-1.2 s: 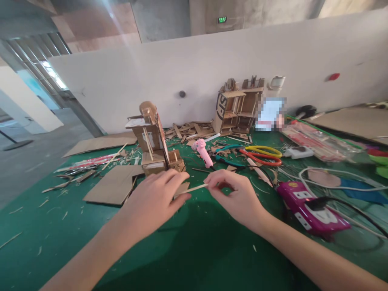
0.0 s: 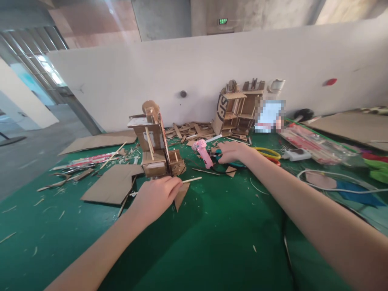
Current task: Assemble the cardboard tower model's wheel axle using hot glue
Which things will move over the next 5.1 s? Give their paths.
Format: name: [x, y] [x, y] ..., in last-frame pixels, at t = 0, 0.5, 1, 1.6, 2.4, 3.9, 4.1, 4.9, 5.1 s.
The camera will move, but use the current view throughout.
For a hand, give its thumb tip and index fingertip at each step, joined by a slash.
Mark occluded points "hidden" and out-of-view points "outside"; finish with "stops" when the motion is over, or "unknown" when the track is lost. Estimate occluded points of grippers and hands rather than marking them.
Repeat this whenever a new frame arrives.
long wooden stick: [173, 184] [172, 183] [168, 181] [165, 176] [170, 173] [173, 177] stops
teal-handled cutting pliers: [227, 158] [230, 151] [265, 112] [219, 191] [195, 176] [196, 182] stops
left hand: [178, 185]/[178, 188] [177, 183]/[179, 186] [174, 180]/[175, 183] [169, 175]/[171, 178] [172, 174]/[174, 175] [176, 180]/[178, 179] stops
right hand: [220, 161]/[218, 150] [221, 155]/[230, 147] [276, 99]/[257, 107] [216, 197]/[207, 192] [196, 184]/[190, 176] [189, 182]/[191, 174] [187, 183]/[192, 175] [189, 180]/[194, 172] [188, 182]/[193, 172]

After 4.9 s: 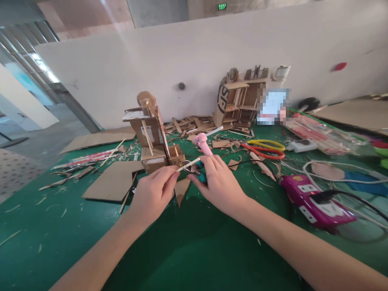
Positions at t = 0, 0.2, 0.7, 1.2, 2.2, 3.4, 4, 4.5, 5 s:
long wooden stick: [175, 172] [174, 173] [175, 173] [175, 174] [173, 172] [151, 170] [152, 168] [151, 173] [104, 163]
teal-handled cutting pliers: [199, 175] [199, 175] [201, 175] [201, 175] [201, 172] [203, 177] [206, 176] [205, 165] [222, 172]
left hand: [176, 175]/[179, 172] [175, 176]/[179, 172] [175, 176]/[180, 172] [176, 177]/[180, 173] [176, 176]/[177, 176] [164, 164]/[169, 168] [170, 163]/[172, 169] [169, 168]/[166, 179] [132, 157]/[129, 165]
right hand: [190, 175]/[195, 167] [189, 176]/[194, 166] [190, 176]/[195, 165] [190, 176]/[196, 166] [192, 175]/[197, 173] [180, 173]/[194, 178] [179, 172]/[195, 176] [197, 172]/[205, 173] [214, 183]/[219, 168]

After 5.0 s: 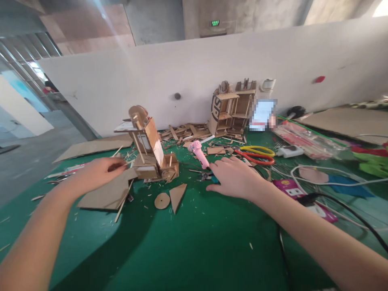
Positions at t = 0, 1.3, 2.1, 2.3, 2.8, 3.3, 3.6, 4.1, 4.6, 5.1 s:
long wooden stick: [100, 171] [115, 180] [110, 182] stops
teal-handled cutting pliers: [213, 179] [229, 178] stops
short wooden stick piece: hidden hidden hidden hidden [206, 169] [207, 164] [199, 165] [188, 176] [187, 178] [187, 187]
left hand: [128, 165]/[124, 173] [130, 166]/[129, 155] [165, 178]/[169, 167] [166, 178]/[169, 167] [174, 176]/[179, 169] [179, 179]/[182, 169] [178, 176]/[181, 169] [178, 175]/[179, 164] [180, 181]/[184, 180] [181, 186]/[185, 190]
right hand: [207, 189]/[212, 174] [230, 158]/[225, 157] [230, 155]/[226, 156] [232, 150]/[229, 149] [213, 167]/[209, 170] [210, 162]/[209, 164] [199, 167]/[199, 166] [192, 179]/[188, 177] [193, 180]/[187, 179] [194, 185]/[187, 188]

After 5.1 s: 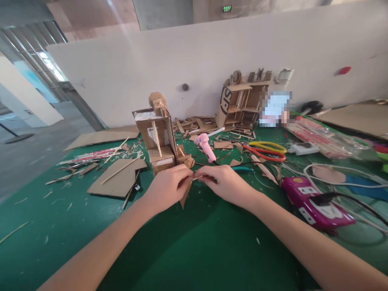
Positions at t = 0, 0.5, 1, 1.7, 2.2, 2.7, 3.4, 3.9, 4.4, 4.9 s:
short wooden stick piece: [195, 179] [195, 172] [199, 169] [196, 177] [201, 179] [201, 165] [192, 163] [191, 161] hidden hidden
left hand: [189, 178]/[193, 182] [187, 176]/[190, 178] [195, 177]/[195, 178] [189, 179]/[194, 184] [192, 177]/[194, 164] [185, 162]/[193, 155] [185, 164]/[184, 165] [185, 162]/[186, 165] [186, 163]/[190, 162] [185, 164]/[190, 159]
right hand: [202, 177]/[195, 180] [196, 180]/[198, 176] [200, 168]/[199, 165] [198, 176]/[196, 176] [208, 176]/[207, 182] [208, 171]/[205, 171] [197, 168]/[196, 168] [197, 166]/[196, 165] [194, 165]/[192, 163] [193, 164]/[191, 167]

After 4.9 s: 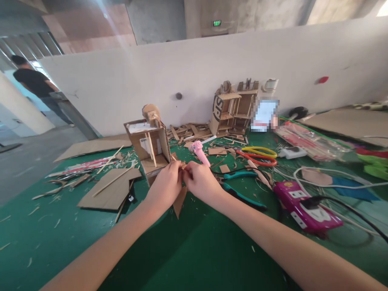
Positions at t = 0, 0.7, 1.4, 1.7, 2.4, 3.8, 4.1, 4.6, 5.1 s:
pink hot glue gun: [199, 151] [199, 151] [199, 151] [199, 151] [199, 151] [199, 151] [198, 148] [210, 137] [204, 172]
left hand: [179, 173]/[184, 167] [179, 172]/[182, 166] [179, 172]/[182, 165] [179, 172]/[181, 164] [178, 173]/[179, 164] [179, 173]/[184, 163] [175, 175]/[183, 168] [176, 176]/[179, 162] [172, 178]/[175, 156]
right hand: [187, 172]/[185, 176] [187, 172]/[187, 177] [186, 172]/[187, 178] [187, 174]/[187, 176] [188, 175]/[188, 177] [202, 151]/[211, 151] [196, 151]/[200, 153] [208, 147]/[210, 139] [210, 178]/[208, 174]

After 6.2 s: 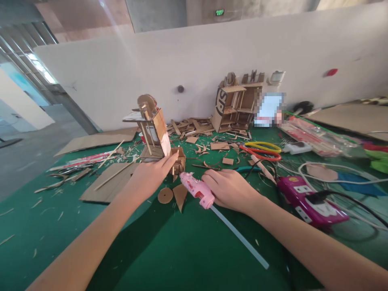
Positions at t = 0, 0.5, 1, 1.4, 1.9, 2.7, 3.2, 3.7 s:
left hand: [161, 169]/[176, 155] [169, 173]/[174, 161] [168, 173]/[173, 163] [171, 172]/[174, 162] [172, 173]/[176, 160] stops

